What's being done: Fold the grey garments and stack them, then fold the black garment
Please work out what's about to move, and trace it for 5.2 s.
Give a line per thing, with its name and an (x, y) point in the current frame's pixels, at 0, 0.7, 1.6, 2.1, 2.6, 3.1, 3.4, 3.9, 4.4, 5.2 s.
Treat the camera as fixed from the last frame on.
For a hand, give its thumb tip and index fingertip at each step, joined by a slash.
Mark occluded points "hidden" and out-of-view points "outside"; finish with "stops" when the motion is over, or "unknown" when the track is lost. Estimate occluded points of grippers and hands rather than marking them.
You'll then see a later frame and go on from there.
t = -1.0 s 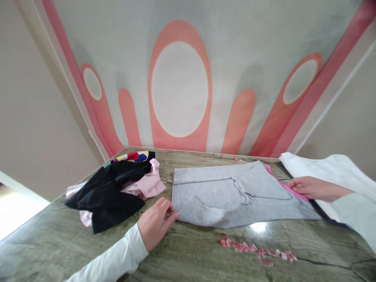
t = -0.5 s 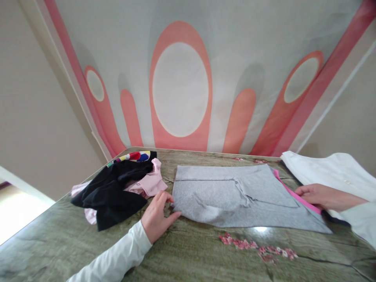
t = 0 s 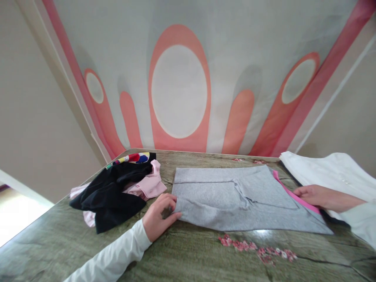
grey T-shirt with pink collar: (236, 197) (234, 200) (234, 197) (234, 199) (225, 191) (220, 188) (219, 191) (221, 190) (222, 191) (230, 198)
left hand: (178, 213)/(173, 215) (166, 235)/(169, 209) (155, 221)/(160, 215) (168, 239)/(172, 215) (188, 229)/(188, 216) (225, 238)/(216, 231) (228, 233)/(220, 237) (228, 231)/(223, 221) (216, 223)/(219, 218) (215, 249)/(211, 214)
right hand: (296, 201)/(292, 204) (295, 209)/(289, 211) (292, 200)/(288, 204) (289, 189)/(285, 193) (264, 169)/(259, 160) (238, 178)/(238, 170) (237, 181)/(238, 171) (242, 183)/(237, 180) (239, 198)/(232, 196) (254, 278)/(250, 264)

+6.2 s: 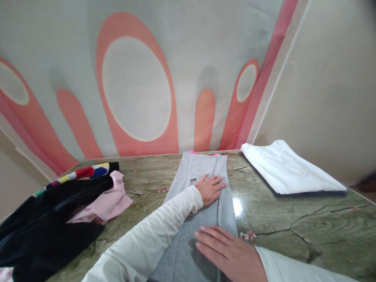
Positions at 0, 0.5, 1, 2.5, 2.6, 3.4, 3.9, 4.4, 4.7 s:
grey T-shirt with pink collar: (200, 205) (200, 205) (198, 205) (196, 193) stops
left hand: (220, 193)/(227, 185) (218, 197)/(223, 185) (210, 185)/(214, 179) (214, 215)/(220, 206) (215, 216)/(221, 207) (223, 226)/(229, 220) (223, 227)/(231, 216) (158, 229)/(174, 219) (168, 226)/(180, 222)
right hand: (212, 275)/(193, 256) (219, 249)/(204, 230) (214, 246)/(207, 215) (222, 189)/(216, 183) (230, 201)/(224, 196) (258, 233)/(251, 234) (259, 240)/(251, 240) (247, 217)/(232, 213) (232, 204)/(221, 203)

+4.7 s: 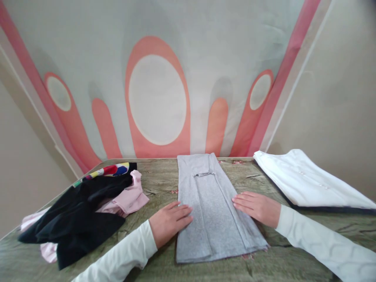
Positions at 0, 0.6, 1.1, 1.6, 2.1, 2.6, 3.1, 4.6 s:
grey T-shirt with pink collar: (209, 196) (214, 201) (215, 207) (215, 208) (215, 208) (212, 207) (213, 209) (211, 205)
left hand: (183, 223)/(193, 221) (186, 237)/(202, 230) (211, 206)/(214, 199) (215, 179)/(218, 177) (213, 177)/(215, 174) (215, 179)/(218, 176) (239, 198)/(240, 195) (217, 178)/(209, 168)
right hand: (245, 209)/(233, 207) (255, 223)/(244, 221) (245, 240)/(253, 239) (255, 238)/(257, 243) (247, 238)/(252, 246) (239, 242)/(242, 246) (255, 217)/(250, 217) (223, 185)/(222, 175)

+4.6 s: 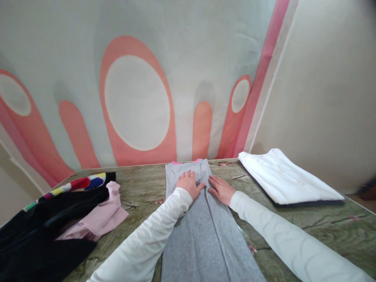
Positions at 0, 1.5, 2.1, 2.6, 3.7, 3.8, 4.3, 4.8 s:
grey T-shirt with pink collar: (199, 213) (191, 211) (190, 211) (196, 209) stops
left hand: (203, 184)/(195, 174) (169, 178)/(168, 180) (169, 179)/(167, 179) (202, 195)/(201, 183) (202, 197)/(200, 184) (202, 197)/(201, 184) (202, 197)/(201, 186) (201, 198)/(201, 188)
right hand: (209, 190)/(208, 180) (185, 180)/(186, 179) (183, 175)/(185, 177) (201, 172)/(201, 165) (204, 162)/(205, 162) (204, 161)/(206, 163) (208, 167)/(210, 165) (210, 171)/(207, 167)

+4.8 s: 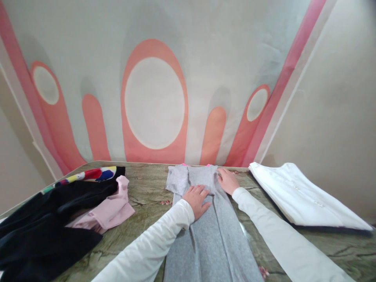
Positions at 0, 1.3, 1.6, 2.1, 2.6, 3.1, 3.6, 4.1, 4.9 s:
left hand: (210, 204)/(210, 194) (203, 196)/(202, 192) (204, 197)/(204, 192) (200, 191)/(199, 185) (174, 179)/(170, 173) (172, 179)/(166, 168) (182, 174)/(181, 161) (205, 173)/(197, 161) (208, 189)/(208, 180)
right hand: (219, 177)/(217, 172) (213, 179)/(212, 172) (218, 179)/(216, 173) (216, 191)/(217, 181) (211, 202)/(209, 188) (192, 180)/(189, 171) (188, 181)/(188, 172) (200, 191)/(195, 185) (213, 175)/(213, 172)

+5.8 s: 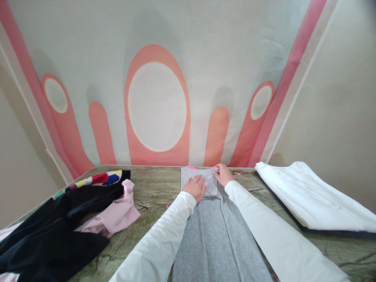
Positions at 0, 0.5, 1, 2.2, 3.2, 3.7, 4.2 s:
left hand: (206, 185)/(206, 179) (207, 187)/(206, 180) (208, 203)/(206, 185) (208, 202)/(211, 196) (209, 202)/(207, 188) stops
right hand: (215, 173)/(216, 168) (214, 196)/(208, 187) (215, 201)/(211, 192) (220, 174)/(214, 173) (215, 171)/(214, 169) (204, 177)/(199, 174) (208, 181)/(205, 173)

